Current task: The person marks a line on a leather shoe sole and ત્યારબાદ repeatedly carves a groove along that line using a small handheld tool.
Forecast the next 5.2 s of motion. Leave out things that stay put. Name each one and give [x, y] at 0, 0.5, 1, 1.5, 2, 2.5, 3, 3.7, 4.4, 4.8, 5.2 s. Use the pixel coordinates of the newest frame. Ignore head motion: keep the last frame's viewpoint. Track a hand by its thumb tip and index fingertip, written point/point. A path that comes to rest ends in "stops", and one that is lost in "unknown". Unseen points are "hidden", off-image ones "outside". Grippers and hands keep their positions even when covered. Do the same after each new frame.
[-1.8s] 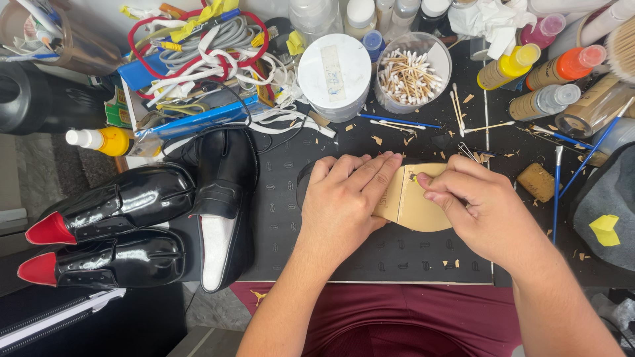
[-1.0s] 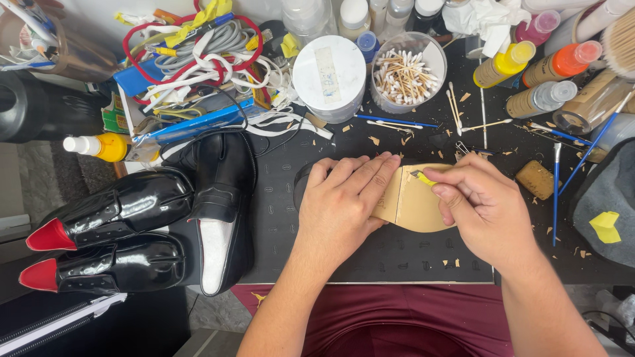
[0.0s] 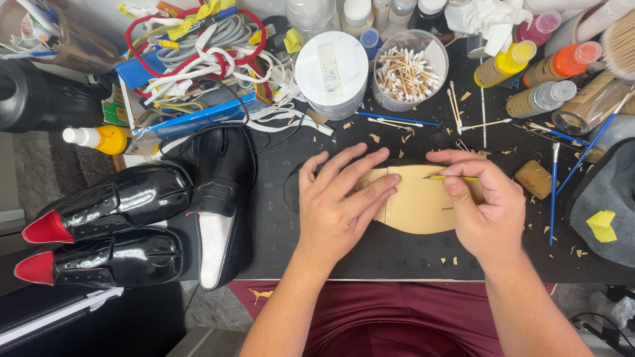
black shoe with tan leather sole: [392, 197] [389, 200] [389, 204] [393, 198] [393, 193] [391, 188] [381, 188] stops
yellow craft knife: [453, 178] [448, 182] [447, 183] [448, 178] [459, 172] [455, 157] [418, 187] [413, 189] [413, 184] stops
left hand: [390, 194]/[399, 177] [379, 179]/[378, 180] [380, 184]/[378, 190] [382, 201]/[377, 206] [377, 205]/[365, 202] [389, 238]/[374, 148] [377, 217]/[364, 151] [378, 218]/[369, 152] stops
right hand: [446, 175]/[444, 173] [440, 178]/[439, 177] [440, 177]/[439, 175] [443, 174]/[441, 170] [451, 167]/[451, 162] [449, 150]/[449, 149] [412, 185]/[412, 179] [409, 188]/[406, 176] stops

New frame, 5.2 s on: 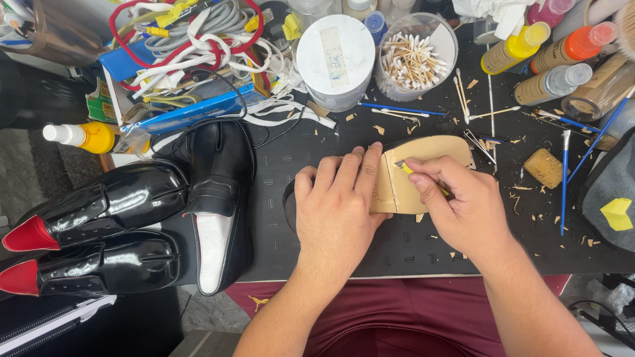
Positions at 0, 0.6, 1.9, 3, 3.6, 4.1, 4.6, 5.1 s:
yellow craft knife: [417, 176] [418, 173] [415, 174] [424, 182] [417, 178] [414, 191] [418, 183] [414, 183]
right hand: [415, 177]/[412, 166] [417, 174]/[411, 157] [416, 180]/[413, 174] [427, 188]/[417, 172] [415, 185]/[412, 178] [419, 198]/[413, 196] [421, 189]/[413, 174] [414, 193]/[412, 189]

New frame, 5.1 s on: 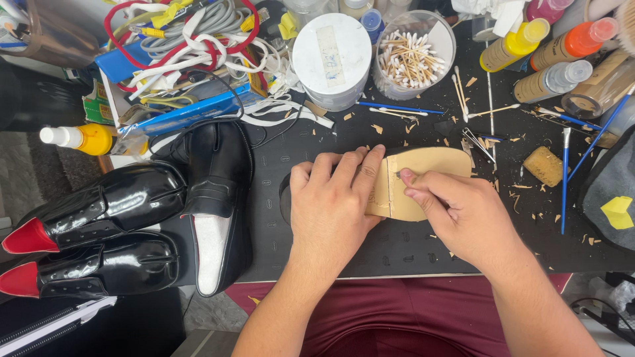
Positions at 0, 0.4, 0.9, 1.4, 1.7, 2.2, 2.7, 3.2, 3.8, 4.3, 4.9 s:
right hand: [410, 191]/[409, 187] [417, 195]/[414, 191] [415, 190]/[410, 187] [419, 192]/[412, 177] [420, 197]/[413, 184] [415, 194]/[414, 181] [413, 194]/[412, 180] [412, 195]/[413, 189] [421, 195]/[415, 184] [420, 189]/[417, 186] [423, 198]/[415, 190]

